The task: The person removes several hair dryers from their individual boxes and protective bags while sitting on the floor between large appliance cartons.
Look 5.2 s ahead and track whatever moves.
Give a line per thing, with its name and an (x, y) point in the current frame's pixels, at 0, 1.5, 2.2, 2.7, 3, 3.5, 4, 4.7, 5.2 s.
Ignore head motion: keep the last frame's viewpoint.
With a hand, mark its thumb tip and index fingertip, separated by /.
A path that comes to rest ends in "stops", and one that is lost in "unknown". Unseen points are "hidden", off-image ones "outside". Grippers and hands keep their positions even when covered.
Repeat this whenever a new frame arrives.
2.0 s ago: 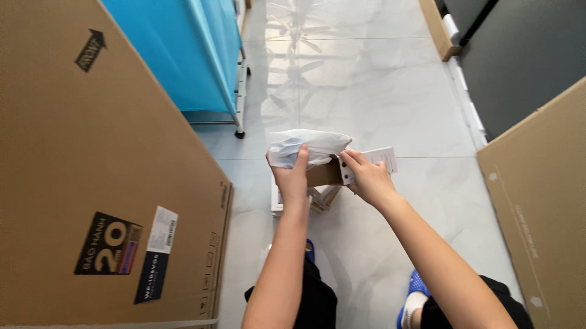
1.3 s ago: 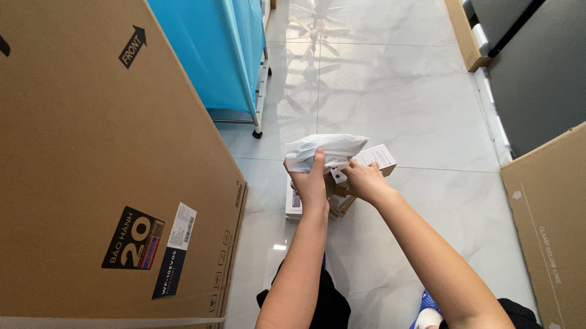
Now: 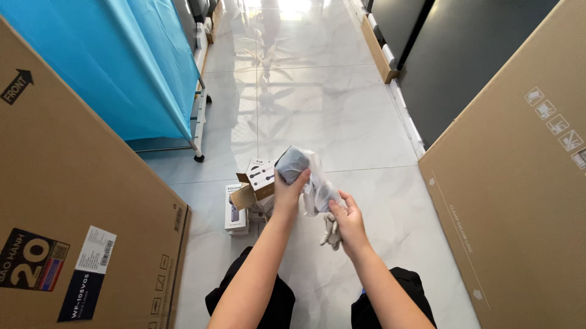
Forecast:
black handheld hair dryer: (299, 171) (338, 174) (349, 182) (351, 207) (357, 208) (327, 172) (346, 189) (355, 191) (355, 198)
translucent white plastic bag: (311, 181) (329, 216) (333, 227) (328, 226) (322, 236) (314, 198) (320, 233) (326, 235) (322, 243)
grey cloth work glove: (330, 233) (387, 195) (347, 178) (367, 199) (366, 195) (322, 219) (346, 234) (340, 227) (350, 238)
left hand: (307, 172)/(292, 161) (336, 218)/(334, 194) (345, 222)/(339, 198) (335, 232)/(334, 216) (336, 236)/(346, 221) (320, 199)/(310, 187) (337, 229)/(344, 220) (342, 223)/(340, 217) (342, 236)/(346, 231)
right hand: (331, 201)/(332, 191) (424, 200)/(410, 182) (343, 187)/(343, 177) (378, 185)/(361, 182) (376, 182)/(355, 173) (328, 200)/(324, 193) (345, 196)/(332, 188) (342, 192)/(340, 193) (345, 209)/(336, 197)

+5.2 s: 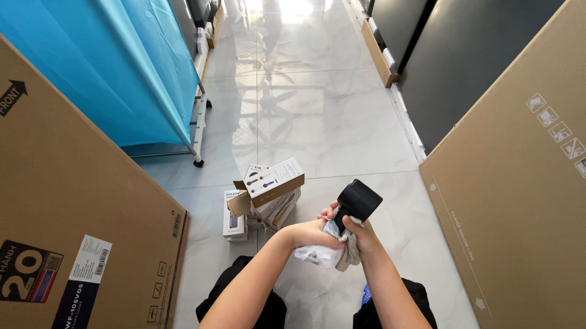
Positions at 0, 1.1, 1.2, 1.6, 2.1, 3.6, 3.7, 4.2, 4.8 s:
black handheld hair dryer: (354, 206) (373, 197) (370, 197) (359, 195) (365, 194) (348, 217) (347, 217) (342, 220) (346, 197)
translucent white plastic bag: (320, 250) (335, 224) (335, 223) (325, 230) (331, 224) (314, 221) (315, 221) (324, 223) (315, 211)
grey cloth work glove: (349, 247) (351, 222) (348, 223) (334, 230) (346, 225) (371, 220) (370, 221) (357, 217) (363, 222)
left hand: (341, 244)/(345, 238) (343, 226)/(333, 217) (343, 226)/(334, 219) (326, 230)/(324, 223) (342, 229)/(333, 232) (316, 229)/(313, 221) (315, 229)/(313, 222) (316, 226)/(314, 226) (319, 217)/(314, 213)
right hand: (343, 217)/(335, 205) (360, 196)/(360, 191) (354, 198)/(355, 192) (327, 210)/(331, 202) (353, 197)/(349, 193) (369, 193)/(360, 188) (367, 194)/(358, 189) (353, 198)/(353, 188) (379, 192)/(366, 185)

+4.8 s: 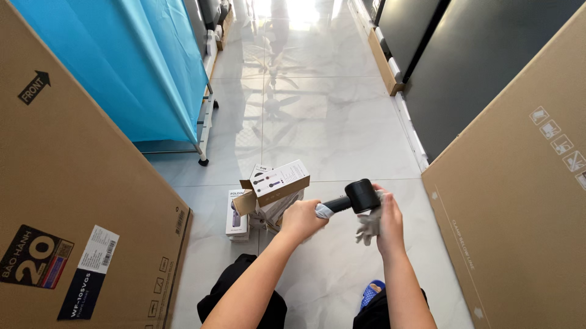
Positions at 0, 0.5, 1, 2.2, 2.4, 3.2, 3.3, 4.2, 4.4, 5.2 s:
black handheld hair dryer: (353, 199) (360, 195) (359, 201) (330, 228) (329, 228) (337, 207) (328, 206) (319, 201) (326, 203) (321, 213)
translucent white plastic bag: (321, 212) (328, 210) (325, 226) (314, 260) (311, 259) (323, 235) (317, 235) (316, 233) (321, 233) (328, 223)
grey cloth work glove: (369, 225) (368, 222) (367, 228) (343, 241) (340, 241) (344, 224) (338, 227) (346, 223) (353, 223) (362, 222)
left hand: (325, 218)/(321, 214) (338, 215)/(330, 198) (335, 210)/(333, 205) (329, 207)/(329, 201) (325, 198)/(329, 198) (331, 195)/(332, 191) (318, 187)/(326, 191) (305, 181)/(316, 187) (316, 184)/(325, 193) (330, 204)/(328, 189)
right hand: (386, 196)/(373, 189) (376, 199)/(379, 186) (371, 205)/(374, 188) (329, 239)/(324, 217) (326, 238)/(320, 217) (334, 213)/(347, 202) (328, 217)/(341, 199) (337, 213)/(338, 212) (349, 208)/(349, 209) (364, 201)/(364, 192)

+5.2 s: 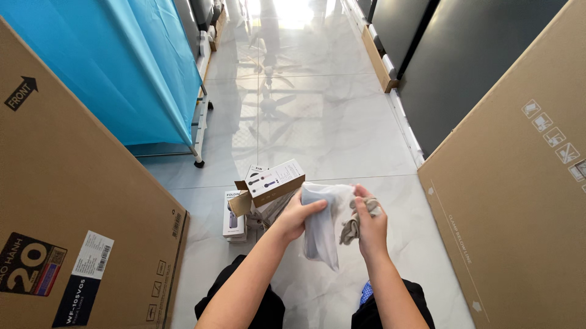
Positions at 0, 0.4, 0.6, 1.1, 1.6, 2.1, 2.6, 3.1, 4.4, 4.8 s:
black handheld hair dryer: (316, 212) (314, 211) (318, 211) (329, 205) (331, 205) (326, 207) (314, 221) (323, 221) (381, 198) (383, 191)
translucent white plastic bag: (323, 222) (316, 213) (318, 211) (329, 209) (331, 207) (327, 207) (315, 224) (323, 225) (379, 201) (383, 191)
white product box with brown interior: (274, 183) (274, 183) (274, 183) (280, 182) (275, 182) (290, 176) (309, 189) (310, 248) (323, 221) (335, 205)
grey cloth work glove: (357, 220) (336, 229) (335, 235) (343, 231) (343, 232) (343, 234) (338, 227) (348, 227) hidden (380, 222)
left hand: (324, 203)/(322, 188) (320, 202)/(318, 191) (321, 200)/(320, 194) (271, 177)/(267, 168) (262, 183)/(235, 177) (276, 173)/(247, 158) (317, 205)/(321, 181) (313, 218)/(318, 214) (329, 221)/(315, 181) (333, 225)/(335, 180)
right hand: (359, 198)/(358, 190) (319, 219)/(328, 201) (316, 220)/(327, 198) (330, 206)/(339, 199) (332, 206)/(342, 197) (326, 214)/(337, 201) (315, 234)/(325, 208) (328, 231)/(326, 207) (415, 199)/(396, 185) (415, 196)/(397, 181)

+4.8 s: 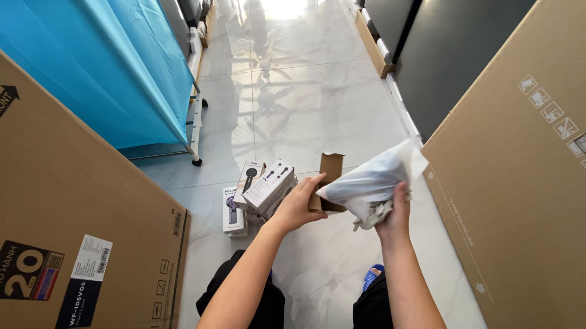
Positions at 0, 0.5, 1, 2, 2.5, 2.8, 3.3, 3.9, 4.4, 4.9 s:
black handheld hair dryer: (375, 181) (348, 191) hidden hidden hidden hidden hidden hidden hidden hidden
translucent white plastic bag: (375, 181) (353, 186) (336, 194) (324, 200) (318, 186) (317, 183) (313, 188) hidden hidden hidden
white product box with brown interior: (325, 198) (320, 206) (319, 203) (318, 203) (315, 204) (320, 205) (318, 210) (321, 204) stops
grey cloth work glove: (374, 213) (366, 221) (359, 228) (345, 221) (350, 216) (343, 211) stops
left hand: (326, 219)/(325, 173) (322, 227)/(326, 181) (319, 223)/(320, 177) (319, 222)/(318, 175) (319, 208)/(300, 179) (318, 205)/(299, 181) (318, 208)/(306, 173) (321, 199)/(319, 183) (319, 202)/(316, 188) (319, 204)/(316, 188)
right hand: (406, 184)/(389, 170) (363, 194)/(367, 177) (337, 212)/(343, 187) (329, 211)/(329, 200) (332, 208)/(349, 174) (324, 208)/(349, 178) (321, 213)/(331, 188) stops

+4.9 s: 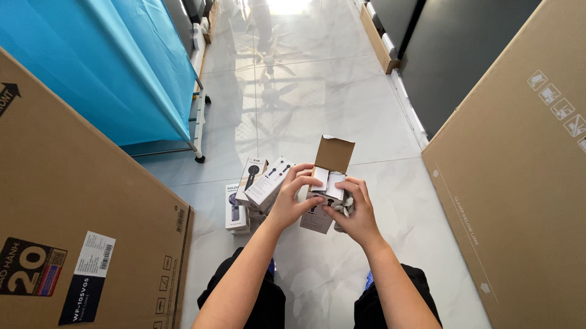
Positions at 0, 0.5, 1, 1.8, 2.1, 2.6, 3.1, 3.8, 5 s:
left hand: (322, 201)/(320, 185) (323, 201)/(319, 188) (296, 177)/(292, 150) (310, 185)/(314, 171) (311, 184)/(312, 172) (313, 187)/(314, 183) (322, 194)/(322, 182) (322, 191)/(324, 184) (322, 190)/(318, 182)
right hand: (323, 209)/(338, 185) (324, 209)/(337, 184) (323, 210)/(334, 188) (328, 204)/(351, 180) (327, 204)/(350, 180) (327, 203)/(352, 182) (330, 203)/(359, 183) (331, 202)/(337, 186) (330, 202)/(341, 184)

